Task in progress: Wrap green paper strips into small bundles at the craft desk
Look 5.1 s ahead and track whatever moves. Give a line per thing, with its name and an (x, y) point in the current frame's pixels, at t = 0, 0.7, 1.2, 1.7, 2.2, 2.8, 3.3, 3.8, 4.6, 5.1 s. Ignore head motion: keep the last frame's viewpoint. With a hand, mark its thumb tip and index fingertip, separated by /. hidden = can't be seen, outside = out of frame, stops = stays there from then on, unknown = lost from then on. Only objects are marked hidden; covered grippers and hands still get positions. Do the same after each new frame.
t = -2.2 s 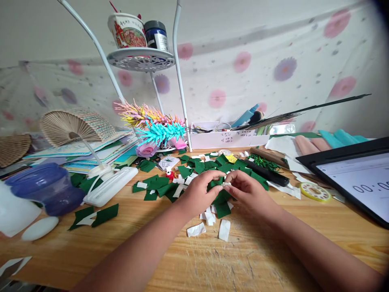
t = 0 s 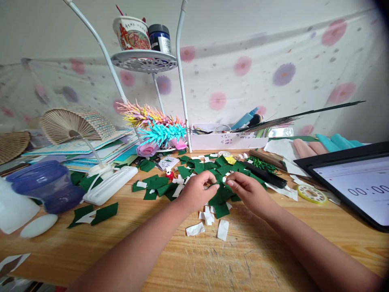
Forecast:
green crepe paper piece: (221, 192) (220, 192) (217, 196) (216, 199) (214, 195) (216, 192) (216, 192) (217, 192) (220, 202) (218, 204)
left hand: (217, 186)/(217, 186) (218, 186)/(221, 183) (217, 185)/(220, 182) (215, 186)/(219, 184) (214, 185)/(220, 185) (212, 185)/(219, 185) (213, 185)/(220, 186) (213, 185)/(219, 184) (224, 197)/(225, 196) (221, 193)/(222, 195)
right hand: (228, 182)/(232, 191) (227, 187)/(241, 200) (221, 201)/(229, 208) (220, 221)/(227, 228) (218, 211)/(214, 216) (220, 205)/(221, 211) (223, 201)/(224, 206) (225, 195)/(225, 197) (226, 187)/(227, 191) (223, 189)/(221, 190)

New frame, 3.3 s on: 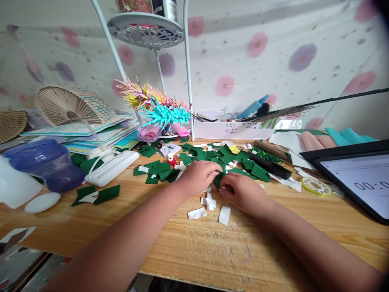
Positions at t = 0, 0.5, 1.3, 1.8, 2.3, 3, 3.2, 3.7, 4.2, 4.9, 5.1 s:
green crepe paper piece: (219, 179) (220, 179) (223, 189) (220, 190) (218, 190) (225, 194) (220, 193) (220, 186) (220, 190) (219, 193) (219, 195)
small white tape strip: hidden hidden (233, 172) (228, 175) (228, 176) (229, 180) (225, 178) (230, 170) (227, 174) (228, 175) (230, 177)
left hand: (216, 172)/(223, 173) (216, 172)/(222, 171) (228, 184)/(228, 183) (225, 180)/(225, 183) (225, 180)/(226, 180) (231, 193)/(226, 193) (229, 189)/(225, 190) (224, 176)/(224, 171) (228, 178)/(229, 173) (229, 176)/(226, 180) (229, 177)/(232, 182)
right hand: (225, 188)/(226, 193) (228, 182)/(228, 184) (230, 174)/(231, 178) (227, 176)/(225, 177) (229, 176)/(221, 175) (231, 183)/(220, 179) (228, 178)/(221, 179) (233, 169)/(232, 170) (231, 171)/(234, 176) (231, 177)/(232, 176) (231, 179)/(232, 179)

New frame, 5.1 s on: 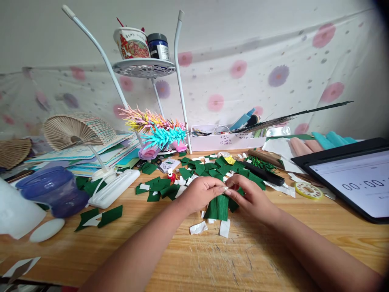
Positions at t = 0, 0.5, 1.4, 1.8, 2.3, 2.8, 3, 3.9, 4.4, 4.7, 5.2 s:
green crepe paper piece: (218, 208) (220, 210) (220, 222) (220, 222) (221, 223) (217, 195) (219, 193) (224, 191) (222, 198) (221, 199) (215, 205)
left hand: (225, 189)/(228, 194) (228, 196)/(230, 186) (225, 185)/(222, 195) (225, 186)/(222, 198) (227, 233)/(223, 214) (218, 190)/(217, 189) (219, 188)/(219, 186) (220, 186)/(220, 190) (222, 191)/(225, 194) (222, 191)/(227, 191) (221, 193)/(225, 196)
right hand: (226, 191)/(227, 191) (228, 183)/(227, 184) (228, 191)/(221, 185) (227, 191)/(220, 187) (243, 168)/(252, 183) (240, 172)/(234, 175) (238, 172)/(243, 183) (228, 188)/(237, 195) (223, 196)/(232, 199) (225, 195)/(232, 195) (223, 201)/(228, 197)

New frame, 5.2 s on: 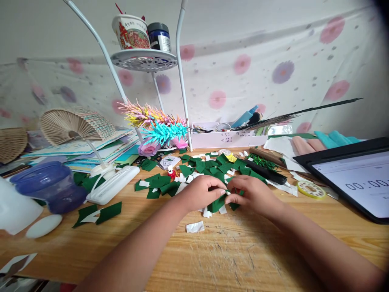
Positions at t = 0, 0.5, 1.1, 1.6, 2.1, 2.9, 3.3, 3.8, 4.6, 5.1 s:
green crepe paper piece: (217, 203) (224, 210) (223, 195) (222, 192) (222, 198) (223, 199) (220, 197) (220, 192) stops
left hand: (222, 191)/(227, 193) (232, 198)/(232, 202) (225, 184)/(225, 185) (225, 185)/(225, 187) (228, 190)/(233, 191) (228, 192)/(231, 193) (226, 192)/(228, 190) (224, 186)/(228, 185) (223, 189)/(225, 189) (219, 188)/(217, 189)
right hand: (224, 199)/(229, 195) (229, 208)/(239, 204) (231, 185)/(230, 188) (233, 183)/(229, 185) (237, 181)/(236, 192) (233, 190)/(234, 191) (230, 192)/(231, 194) (229, 189)/(230, 191) (229, 189)/(231, 192) (224, 188)/(222, 189)

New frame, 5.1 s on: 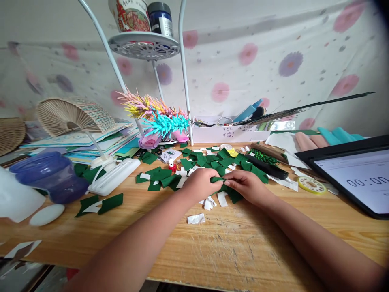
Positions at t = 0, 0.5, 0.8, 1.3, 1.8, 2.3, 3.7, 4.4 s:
green crepe paper piece: (220, 183) (224, 183) (221, 176) (221, 181) (225, 186) (224, 184) (226, 186) (232, 187)
left hand: (220, 181)/(217, 182) (222, 180)/(221, 184) (223, 181)/(223, 170) (227, 189)/(230, 173) (227, 187)/(230, 188) (224, 181)/(228, 182) (230, 189)/(234, 189) (228, 189)/(231, 189)
right hand: (224, 181)/(222, 182) (225, 184)/(229, 186) (228, 184)/(236, 185) (228, 188)/(236, 189) (226, 195)/(237, 191) (231, 184)/(233, 186) (232, 193)/(235, 190) (228, 199)/(229, 183)

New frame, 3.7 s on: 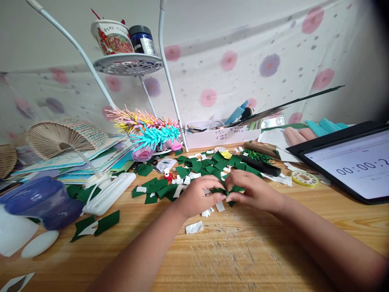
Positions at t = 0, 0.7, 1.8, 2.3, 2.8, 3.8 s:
green crepe paper piece: (220, 192) (227, 192) (223, 184) (216, 186) (216, 183) (220, 197)
left hand: (225, 195)/(228, 194) (223, 195)/(226, 194) (221, 186)/(218, 182) (226, 192)/(215, 190) (221, 190)/(217, 175) (219, 183)/(217, 189)
right hand: (226, 199)/(229, 195) (223, 206)/(223, 189) (222, 194)/(227, 183) (229, 196)/(224, 192) (223, 183)/(223, 188) (221, 188)/(219, 186)

